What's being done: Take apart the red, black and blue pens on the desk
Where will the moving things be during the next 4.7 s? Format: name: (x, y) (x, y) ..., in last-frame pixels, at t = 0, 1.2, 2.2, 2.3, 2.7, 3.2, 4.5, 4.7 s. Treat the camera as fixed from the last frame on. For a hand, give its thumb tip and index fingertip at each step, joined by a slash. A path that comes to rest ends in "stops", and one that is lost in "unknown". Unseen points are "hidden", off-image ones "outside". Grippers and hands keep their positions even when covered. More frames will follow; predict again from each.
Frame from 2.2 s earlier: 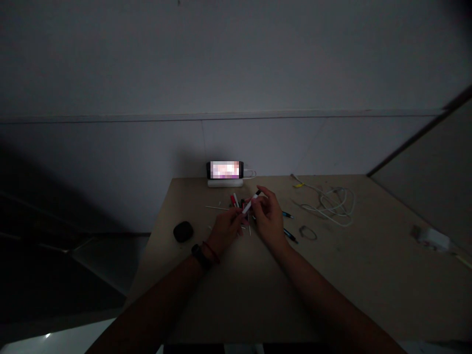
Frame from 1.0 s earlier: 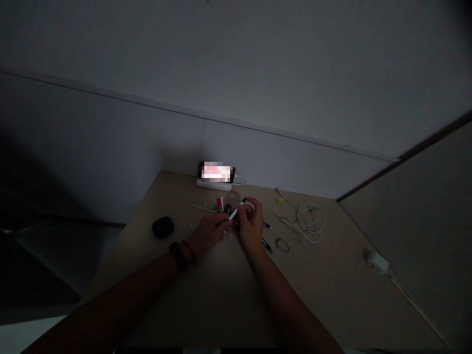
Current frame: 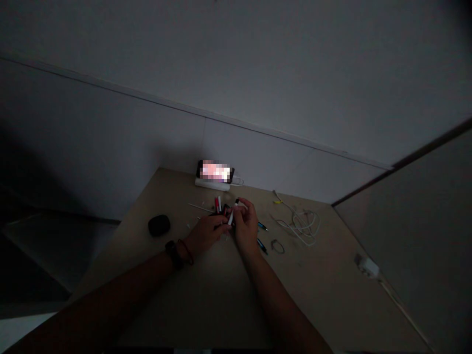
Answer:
left hand: (231, 227)/(228, 235) (231, 229)/(230, 235) (227, 217)/(226, 217) (226, 214)/(227, 217) (221, 210)/(223, 207) (223, 211)/(222, 211) (222, 205)/(228, 219) (224, 207)/(229, 218)
right hand: (235, 207)/(238, 199) (234, 207)/(236, 200) (239, 207)/(242, 203) (235, 209)/(237, 204) (228, 215)/(225, 207) (225, 217)/(220, 207) stops

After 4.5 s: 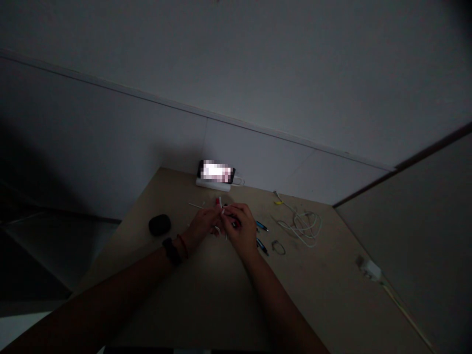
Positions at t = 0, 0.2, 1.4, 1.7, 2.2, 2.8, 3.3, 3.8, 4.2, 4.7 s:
red pen: hidden hidden hidden hidden (243, 226) (233, 234) (213, 210) (208, 197) (207, 200) (207, 208)
left hand: (223, 205)/(229, 219) (225, 207)/(230, 218) (231, 237)/(237, 239) (234, 257)/(237, 259) (232, 247)/(231, 249) (227, 222)/(225, 232) (219, 214)/(225, 211) (218, 212)/(225, 211) (222, 213)/(227, 214) (225, 215)/(230, 209)
right hand: (225, 217)/(222, 211) (225, 217)/(222, 210) (242, 207)/(238, 207) (232, 224)/(233, 227) (238, 233)/(241, 232) (234, 214)/(237, 223) (228, 215)/(226, 213) (217, 215)/(211, 223) (226, 215)/(214, 229) (236, 210)/(221, 227)

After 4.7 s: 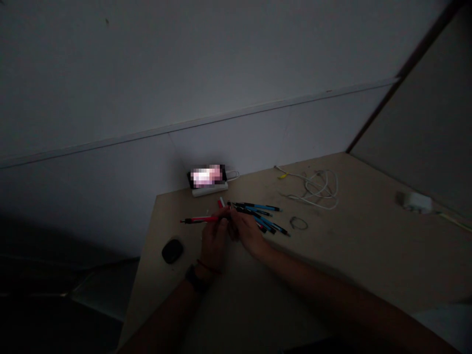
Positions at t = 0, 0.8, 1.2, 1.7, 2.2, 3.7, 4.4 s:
red pen: (204, 219) (204, 234) (202, 234) (199, 230) stops
left hand: (224, 219)/(229, 209) (225, 219)/(230, 230) (222, 215)/(231, 229) (217, 213)/(227, 222) (215, 212)/(225, 220) (211, 212)/(221, 234) (211, 212)/(222, 235)
right hand: (231, 210)/(227, 232) (228, 214)/(233, 239) (225, 215)/(232, 240) (224, 217)/(227, 236) (224, 217)/(229, 232) (228, 211)/(227, 218) (230, 219)/(228, 215)

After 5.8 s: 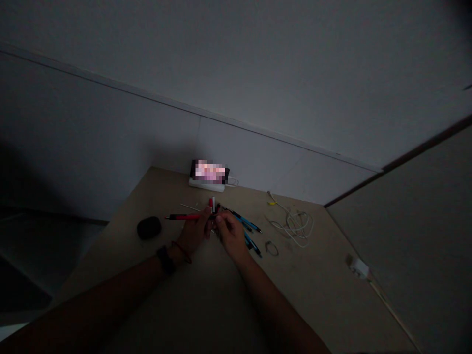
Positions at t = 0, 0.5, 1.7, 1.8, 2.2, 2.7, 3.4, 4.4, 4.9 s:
red pen: (191, 217) (191, 218) (191, 216) (191, 216) (192, 217) (205, 218) (203, 215) stops

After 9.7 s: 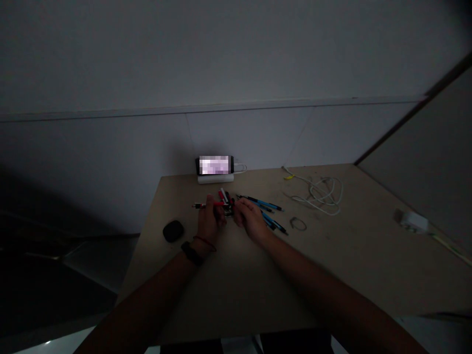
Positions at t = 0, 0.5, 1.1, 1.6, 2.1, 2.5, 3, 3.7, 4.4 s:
red pen: (214, 205) (208, 205) (211, 209) (222, 212) (225, 211) (225, 211) (225, 211) (223, 211) (220, 210)
black pen section with white refill: hidden (238, 197) (238, 210) (237, 207) (238, 203) (242, 200) (244, 197) (247, 196) (235, 196)
left hand: (208, 194)/(220, 215) (208, 196)/(215, 206) (218, 197)/(223, 206) (232, 202)/(235, 215) (236, 205)/(237, 216) stops
right hand: (235, 201)/(239, 211) (248, 193)/(249, 203) (243, 196)/(246, 208) (240, 196)/(242, 208) (239, 197)/(239, 207) (244, 194)/(242, 201) (249, 190)/(247, 196) (247, 191)/(250, 185) (235, 200)/(235, 193)

